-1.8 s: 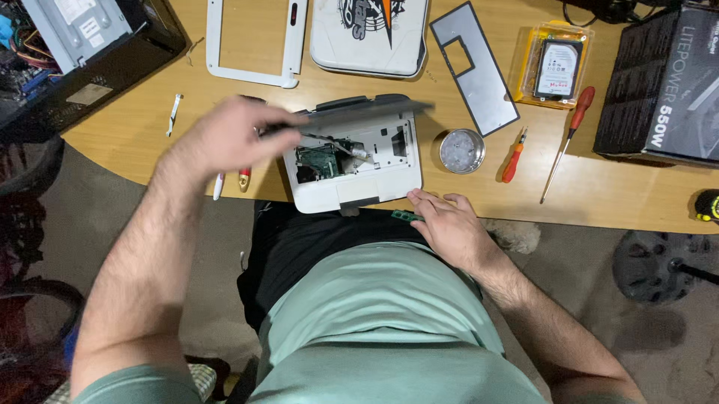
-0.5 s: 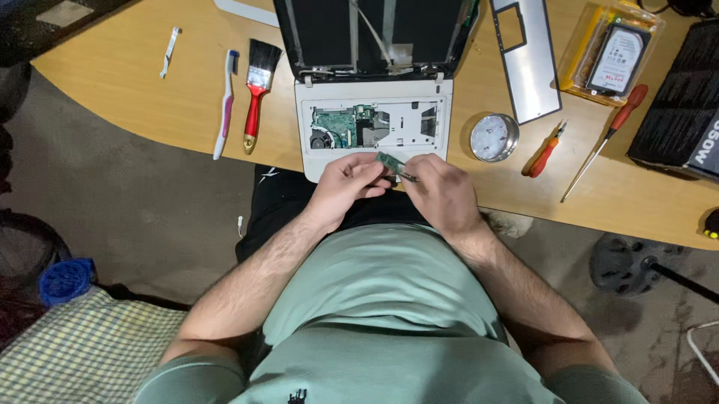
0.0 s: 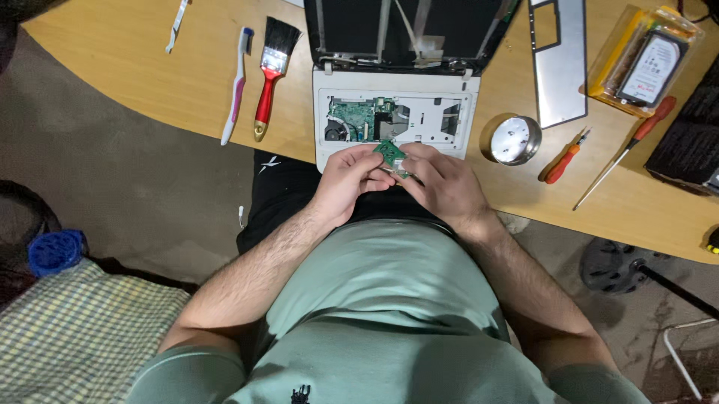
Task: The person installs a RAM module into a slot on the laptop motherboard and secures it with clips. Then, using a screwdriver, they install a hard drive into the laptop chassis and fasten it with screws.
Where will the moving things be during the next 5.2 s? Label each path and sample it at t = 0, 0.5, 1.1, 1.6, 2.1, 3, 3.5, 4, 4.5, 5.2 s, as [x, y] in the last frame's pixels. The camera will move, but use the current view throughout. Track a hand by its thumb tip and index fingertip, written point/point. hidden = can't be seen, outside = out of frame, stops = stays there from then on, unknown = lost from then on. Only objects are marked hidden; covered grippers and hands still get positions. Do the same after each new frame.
green RAM module: [390, 154] [367, 157] [360, 147] [351, 121] [351, 113] stops
small wireless card with white label: [401, 171] [414, 154] hidden hidden hidden hidden hidden [418, 122] [413, 133] [416, 133]
left hand: [382, 156]/[389, 150] [356, 149]/[368, 146] [360, 157]/[345, 121] [336, 124]/[329, 120] [335, 127]/[332, 110] [335, 119]/[323, 110] [333, 120]/[322, 111] [357, 138]/[353, 135] [378, 129]/[385, 123] [378, 164]/[386, 152]
right hand: [396, 169]/[406, 166] [404, 156]/[417, 131] [377, 138]/[376, 151] [374, 123]/[379, 117] [367, 119]/[372, 115] [365, 124]/[377, 126] [366, 120]/[379, 116] [419, 128]/[425, 110] [413, 135]/[426, 125] [425, 134]/[421, 122]

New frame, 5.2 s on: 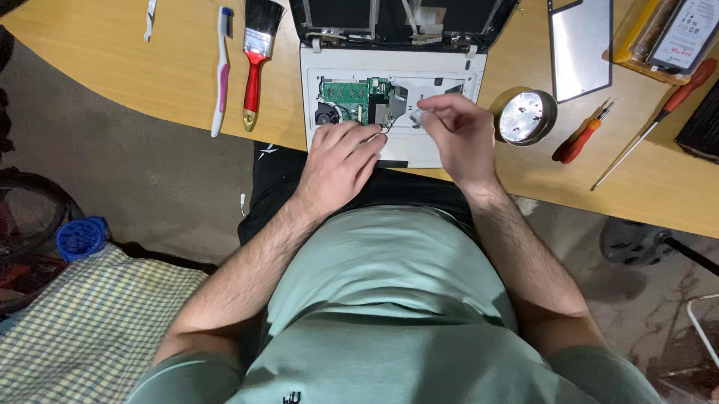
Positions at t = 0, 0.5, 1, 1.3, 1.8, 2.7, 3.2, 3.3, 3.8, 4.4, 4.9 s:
small wireless card with white label: [417, 116] [382, 114] [382, 114] [382, 113] [382, 115] [391, 116] [382, 113] stops
left hand: [376, 152]/[384, 139] [374, 157]/[380, 144] [377, 161]/[380, 147] [377, 160]/[378, 150] [375, 161]/[375, 157] stops
right hand: [426, 116]/[421, 103] [392, 112]/[390, 108] [392, 111]/[387, 107] [392, 110]/[387, 107] [399, 112]/[394, 110] [402, 112]/[401, 112] [386, 111]/[386, 106] [389, 108]/[385, 108] [385, 107]/[385, 106] [391, 108]/[388, 107] [385, 107]/[384, 107]

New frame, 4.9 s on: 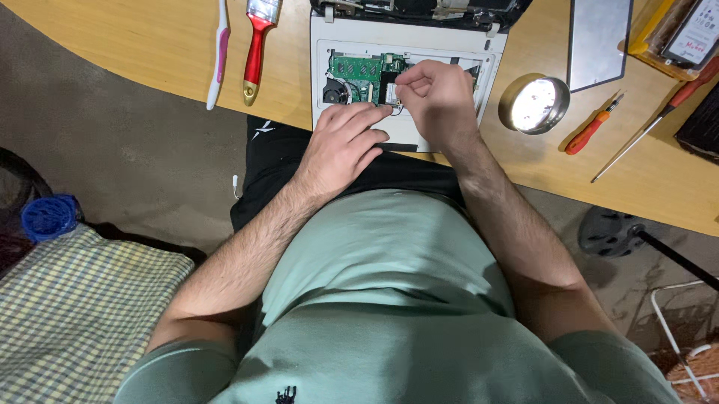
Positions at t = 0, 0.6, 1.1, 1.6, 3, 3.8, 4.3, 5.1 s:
short orange screwdriver: [591, 127] [591, 127] [591, 127] [591, 127] [612, 119] [601, 133] [597, 123] [488, 105]
left hand: [382, 146]/[382, 141] [382, 145]/[383, 140] [384, 145]/[384, 140] [385, 142]/[391, 142] [399, 148]/[406, 110] [396, 153]/[404, 105] [400, 153]/[402, 99] [397, 154]/[394, 104]
right hand: [397, 86]/[396, 86] [397, 88]/[397, 85] [398, 88]/[398, 83] [395, 89]/[400, 79] [579, 138]/[596, 132] [596, 122]/[600, 125] [583, 112]/[601, 114] [466, 103]/[475, 98]

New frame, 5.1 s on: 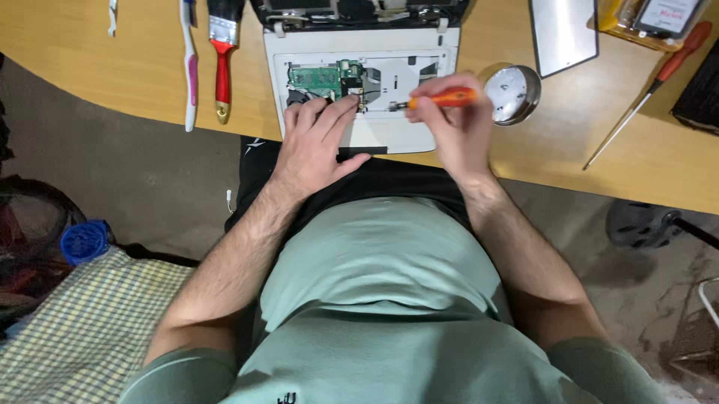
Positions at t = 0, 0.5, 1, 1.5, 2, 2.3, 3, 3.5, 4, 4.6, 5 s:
short orange screwdriver: [438, 100] [393, 82] [389, 80] [384, 84] [381, 84] [390, 79] [400, 80] [394, 85] [387, 98] [381, 90] [377, 90]
left hand: [366, 157]/[354, 108] [368, 154]/[352, 104] [367, 154]/[351, 102] [366, 154]/[351, 105] [369, 153]/[351, 103] [353, 94]/[349, 95] [360, 93]/[355, 96] [360, 94]/[356, 98] [361, 98]/[357, 95] [357, 120]/[356, 103] [356, 121]/[355, 104]
right hand: [415, 100]/[423, 94] [389, 86]/[409, 74] [386, 82]/[406, 71] [382, 83]/[401, 75] [380, 83]/[397, 74] [389, 78]/[410, 68] [393, 78]/[417, 69] [385, 84]/[409, 73] [378, 97]/[403, 85] [378, 88]/[400, 76] [375, 88]/[396, 74]

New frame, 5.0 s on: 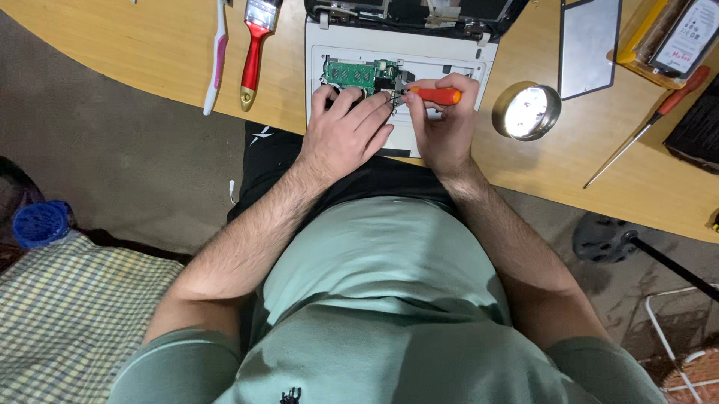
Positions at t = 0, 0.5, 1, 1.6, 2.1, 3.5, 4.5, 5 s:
short orange screwdriver: [430, 95] [431, 96] [431, 99] [424, 98] [397, 99] hidden hidden [400, 97]
right hand: [411, 91]/[437, 81] [411, 93]/[436, 84] [410, 97]/[438, 89] [406, 97]/[427, 89] [413, 94]/[403, 97] [403, 95]/[411, 107] [405, 91]/[427, 91] [400, 92]/[415, 95]

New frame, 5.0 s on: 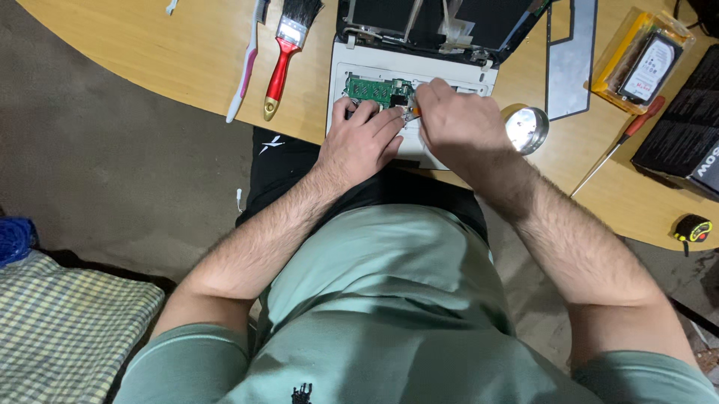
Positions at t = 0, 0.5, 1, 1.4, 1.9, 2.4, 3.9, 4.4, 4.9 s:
short orange screwdriver: [417, 111] [420, 108] [419, 108] [432, 113] [449, 118] [435, 125] [428, 121] stops
left hand: [404, 135]/[402, 121] [402, 136]/[403, 121] [404, 135]/[403, 120] [404, 135]/[405, 120] [399, 130]/[392, 123] [401, 117]/[401, 111] [407, 110]/[403, 108] [403, 130]/[403, 117] [405, 133]/[404, 112]
right hand: [418, 106]/[429, 111] [419, 106]/[432, 108] [419, 105]/[429, 105] [419, 96]/[434, 105] [431, 122]/[431, 111] [419, 119]/[421, 120] [420, 113]/[414, 112] [415, 111]/[415, 110] [413, 114]/[414, 109]

